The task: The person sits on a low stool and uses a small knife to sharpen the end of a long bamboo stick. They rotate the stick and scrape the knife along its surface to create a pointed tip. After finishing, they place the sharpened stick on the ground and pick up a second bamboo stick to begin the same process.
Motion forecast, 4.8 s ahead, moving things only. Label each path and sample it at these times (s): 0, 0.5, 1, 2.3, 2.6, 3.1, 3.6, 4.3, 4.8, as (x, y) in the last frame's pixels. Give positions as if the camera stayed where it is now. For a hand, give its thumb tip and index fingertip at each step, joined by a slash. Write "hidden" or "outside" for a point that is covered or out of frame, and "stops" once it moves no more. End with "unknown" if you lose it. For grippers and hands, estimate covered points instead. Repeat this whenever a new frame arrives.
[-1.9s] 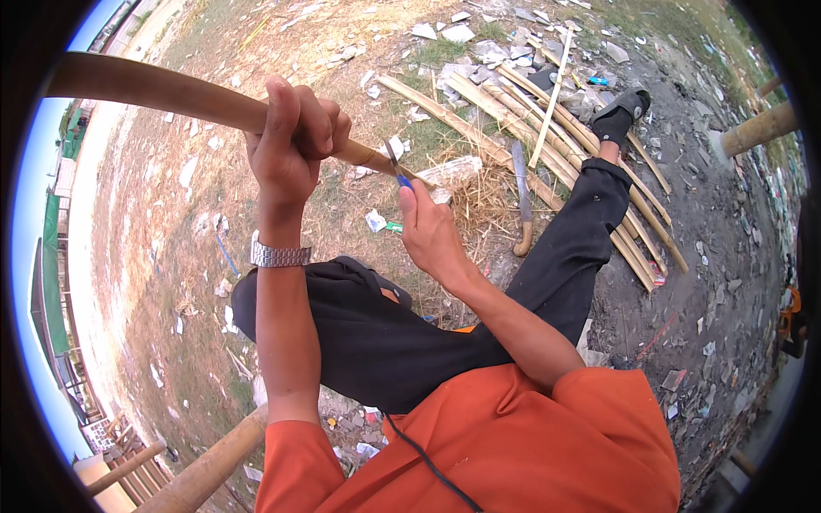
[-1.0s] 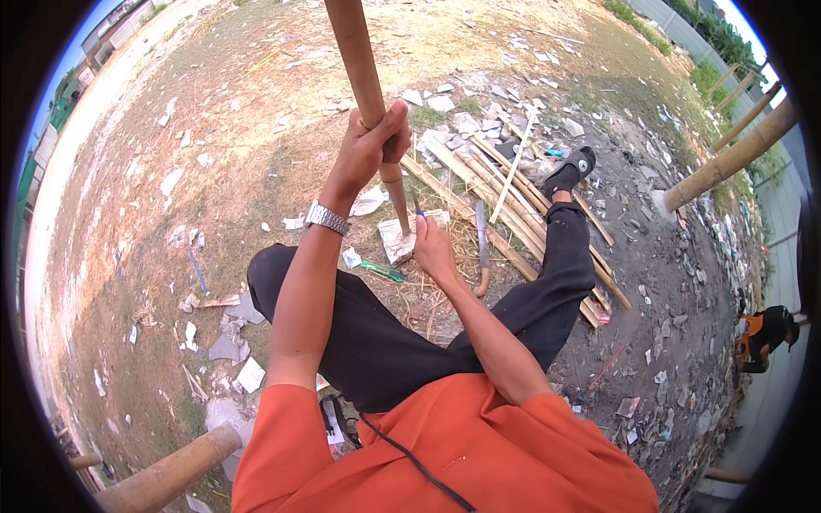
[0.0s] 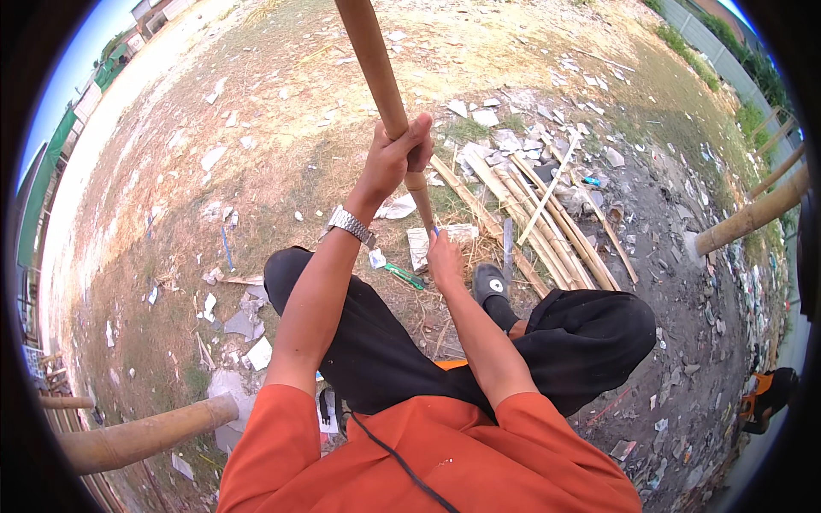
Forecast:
wide split bamboo strip: (402, 139) (416, 140) (409, 145) (387, 153) (382, 166) (389, 164) (391, 169) (409, 130) (397, 136)
blue utility knife: (436, 231) (460, 277) (440, 234) (433, 227) (430, 229) (433, 238) (430, 237) (456, 232) (436, 211)
left hand: (425, 118)/(416, 153) (442, 122)/(434, 166) (428, 132)/(419, 166) (395, 114)/(399, 165) (387, 134)/(392, 182) (397, 136)/(398, 184) (398, 138)/(401, 182) (408, 114)/(428, 111) (404, 126)/(402, 120)
right hand: (434, 235)/(440, 242) (461, 275)/(460, 286) (441, 236)/(441, 240) (437, 225)/(435, 242) (435, 231)/(431, 246) (434, 241)/(433, 253) (431, 242)/(425, 256) (453, 236)/(453, 251) (439, 217)/(430, 232)

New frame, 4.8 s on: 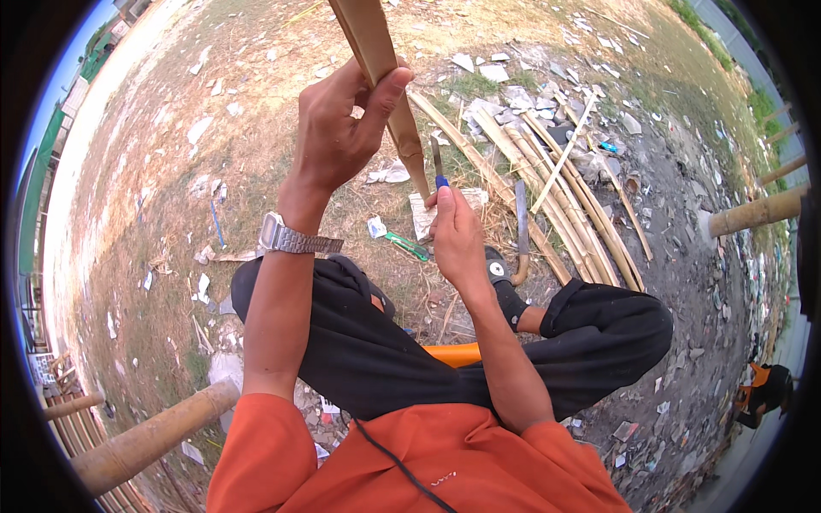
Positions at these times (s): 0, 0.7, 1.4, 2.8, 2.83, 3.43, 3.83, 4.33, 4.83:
wide split bamboo strip: (390, 92) (391, 98) (412, 96) (390, 116) (390, 118) (383, 134) (381, 128) (391, 127) (391, 137)
blue utility knife: (441, 183) (460, 194) (468, 238) (466, 200) (466, 200) (474, 187) (474, 207) (475, 219) (461, 219)
left hand: (400, 78)/(397, 70) (405, 79)/(403, 74) (426, 73)/(427, 71) (402, 77)/(398, 94) (399, 79)/(397, 97) (367, 81)/(368, 109) (356, 73)/(361, 100) (354, 64)/(363, 92) (360, 69)/(369, 98)
right hand: (445, 191)/(433, 208) (429, 201)/(434, 214) (451, 236)/(456, 244) (440, 211)/(434, 223) (439, 210)/(433, 222) (443, 204)/(438, 217) (441, 214)/(443, 223) (439, 219)/(443, 228) (441, 222)/(448, 232)

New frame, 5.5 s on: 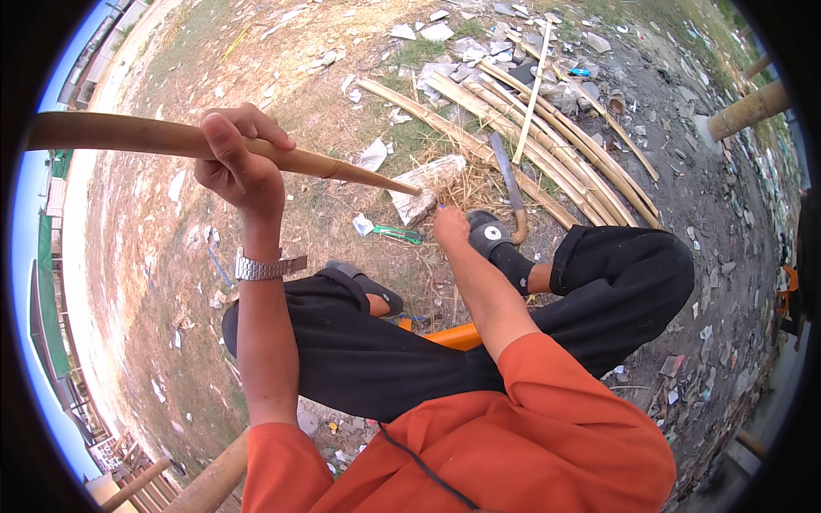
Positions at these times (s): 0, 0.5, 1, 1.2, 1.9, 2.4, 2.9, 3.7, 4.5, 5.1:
wide split bamboo strip: (263, 154) (239, 123) (267, 131) (272, 128) (275, 119) (258, 124) (297, 119) (295, 108) (385, 78) (385, 78)
blue utility knife: (443, 206) (495, 189) stops
thin pale bamboo strip: (535, 92) (535, 92) (535, 92) (535, 92) (535, 92) (535, 92) (535, 92) (535, 92) (535, 92) (487, 53)
left hand: (207, 126)/(249, 133) (176, 117)/(219, 101) (151, 125)/(168, 123) (185, 116)/(178, 124) (167, 116)/(166, 112) (161, 136)/(167, 135) (153, 149)/(161, 149) (187, 132)/(184, 130) (224, 161)/(211, 146) (271, 166)/(254, 134)
right hand: (435, 212)/(444, 217) (437, 180)/(455, 166) (468, 169)/(482, 161) (488, 162)/(494, 137) (504, 173)/(525, 168) (530, 160)/(534, 149) (616, 117)/(581, 135) (581, 125)/(591, 160) (518, 149)/(531, 148) (513, 126)/(509, 131)

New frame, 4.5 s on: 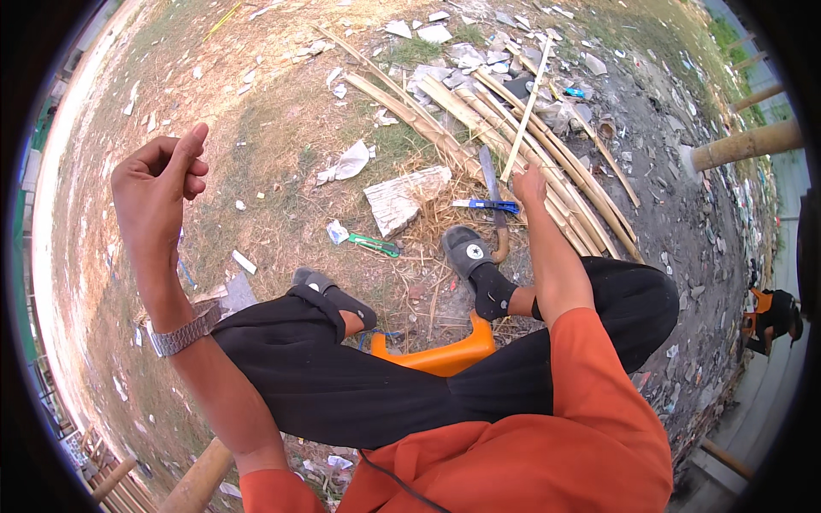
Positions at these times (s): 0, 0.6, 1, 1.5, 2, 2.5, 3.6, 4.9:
wide split bamboo strip: (389, 82) (389, 82) (389, 82) (389, 82) (389, 82) (346, 72) (254, 173) (254, 173)
thin pale bamboo strip: (530, 106) (526, 82) (417, 67) (382, 77) (365, 68) (356, 75) (214, 272) (214, 272)
left hand: (205, 150)/(191, 128) (263, 163)/(245, 119) (265, 176)/(252, 130) (286, 173)/(271, 128) (279, 176)/(264, 131) (289, 177)/(272, 133) (270, 159)/(252, 123) (317, 136)/(301, 108)
right hand: (515, 166)/(527, 167) (513, 142)/(508, 146) (471, 128)/(478, 130) (446, 141)/(451, 135) (414, 133)/(418, 137) (400, 163)/(415, 147) (403, 179)/(406, 177) (527, 145)/(540, 143)

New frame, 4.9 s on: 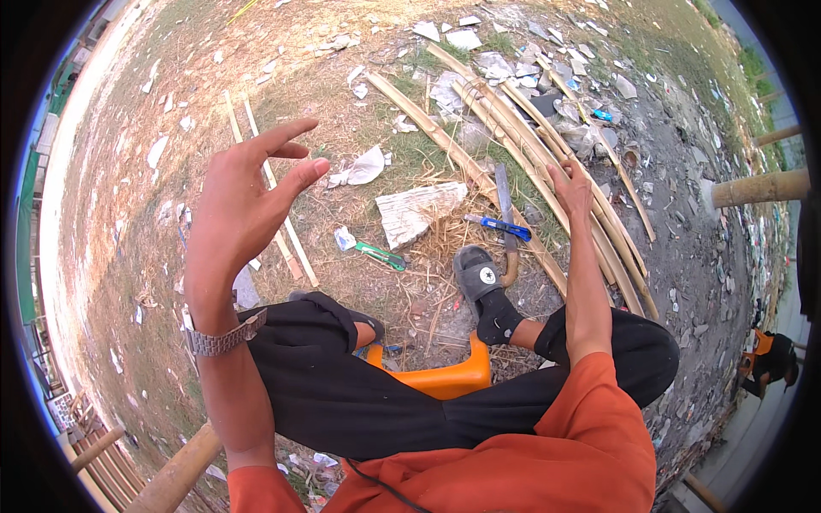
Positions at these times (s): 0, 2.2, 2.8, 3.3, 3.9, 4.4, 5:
broad brown split bamboo strip: (545, 151) (127, 258) (115, 307) (130, 363) (185, 308) (197, 260) (191, 266)
green utility knife: (380, 255) (412, 256) (438, 237) (452, 230) (331, 411) (115, 378) (172, 371)
right hand: (550, 170)/(563, 169) (438, 259)/(433, 241) (462, 241)/(460, 246) (474, 232)/(471, 234) (381, 368)/(381, 332) (187, 409)/(167, 395) (208, 405)/(188, 400)

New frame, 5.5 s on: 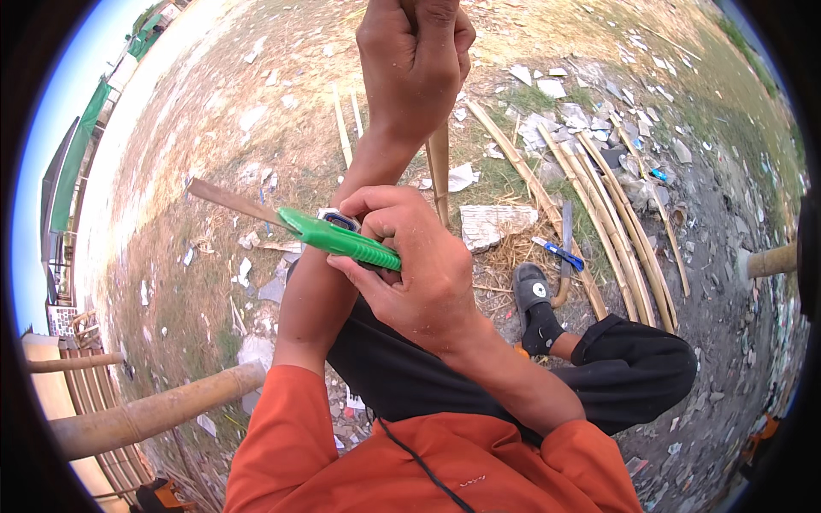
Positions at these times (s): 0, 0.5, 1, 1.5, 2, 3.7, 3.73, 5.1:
broad brown split bamboo strip: (437, 135) (428, 115) (393, 109) (389, 127) (350, 147) (396, 205) (400, 205) (381, 166)
green utility knife: (336, 240) (569, 202) (529, 238) (529, 242) (480, 264) (484, 251) (484, 251) (486, 235)
left hand: outside outside outside (253, 58)/(340, 37) (246, 117)/(328, 91) (228, 173)/(331, 156) (225, 171)/(324, 156) (205, 81)/(253, 125)
right hand: (337, 254)/(369, 227) (560, 222)/(544, 229) (529, 254)/(523, 258) (520, 258)/(519, 261) (441, 275)/(458, 262) (479, 268)/(483, 257) (486, 265)/(490, 255) (487, 249)/(492, 256)

